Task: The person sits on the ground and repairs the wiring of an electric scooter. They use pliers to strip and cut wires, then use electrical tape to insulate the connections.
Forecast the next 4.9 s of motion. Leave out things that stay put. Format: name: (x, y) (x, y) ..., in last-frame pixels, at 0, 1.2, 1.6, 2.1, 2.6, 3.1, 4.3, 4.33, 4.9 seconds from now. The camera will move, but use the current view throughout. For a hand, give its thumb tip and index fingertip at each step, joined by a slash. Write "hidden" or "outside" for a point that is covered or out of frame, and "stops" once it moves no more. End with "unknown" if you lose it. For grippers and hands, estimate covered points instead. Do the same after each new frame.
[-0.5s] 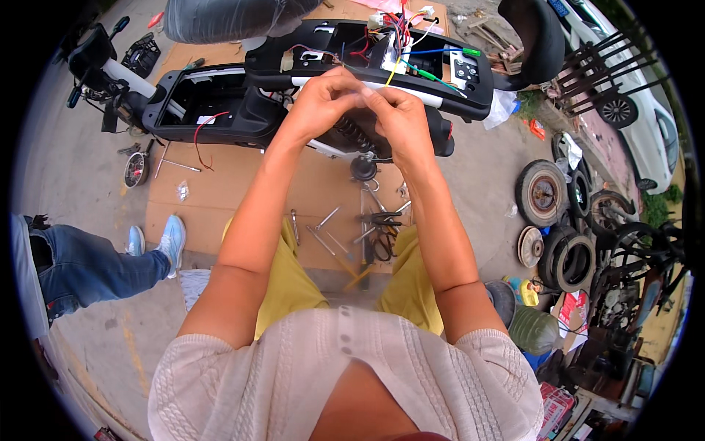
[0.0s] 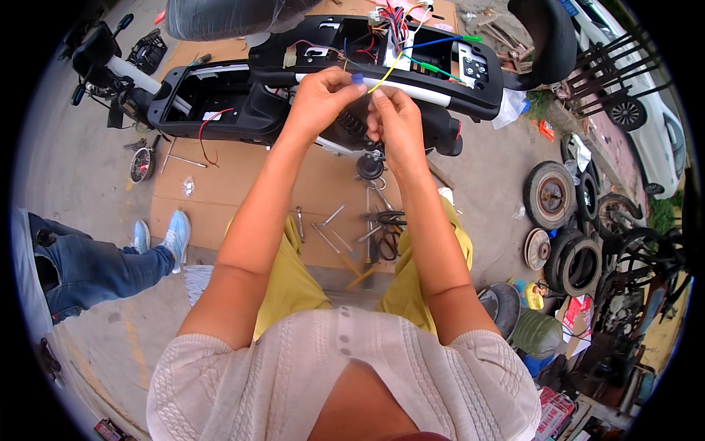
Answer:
piece of blue electrical tape: (358, 79) (356, 95) (358, 107) (357, 98) (350, 89) (363, 91) stops
left hand: (363, 88)/(356, 94) (360, 77)/(357, 72) (350, 99)/(362, 88) (345, 103)/(353, 95) (344, 86)/(341, 86) (358, 85)/(351, 80) (351, 95)/(361, 80) (352, 94)/(361, 82) (354, 99)/(353, 97)
right hand: (379, 91)/(372, 94) (361, 97)/(361, 97) (366, 97)/(368, 109) (372, 90)/(367, 106) (369, 83)/(361, 95) (373, 88)/(371, 94) (386, 77)/(374, 89) (387, 77)/(375, 89) (373, 85)/(370, 97)

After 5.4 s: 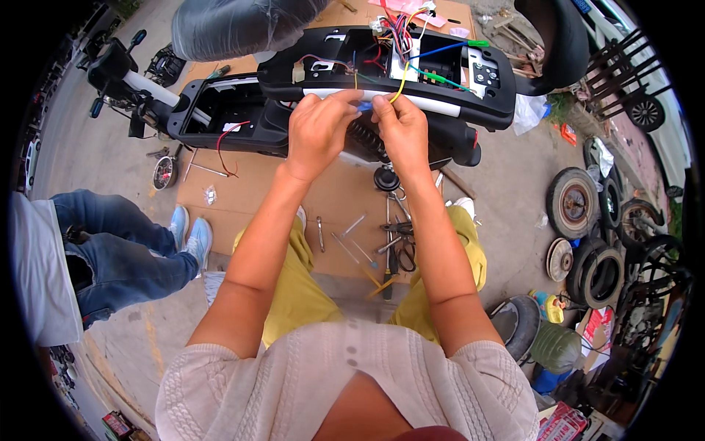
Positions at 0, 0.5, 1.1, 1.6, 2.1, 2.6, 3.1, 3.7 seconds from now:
left hand: (349, 112)/(349, 109) (365, 92)/(362, 90) (362, 98)/(361, 87) (363, 96)/(362, 98) (361, 110)/(367, 94) (361, 106)/(363, 99) (364, 100)/(357, 105) (371, 100)/(367, 116)

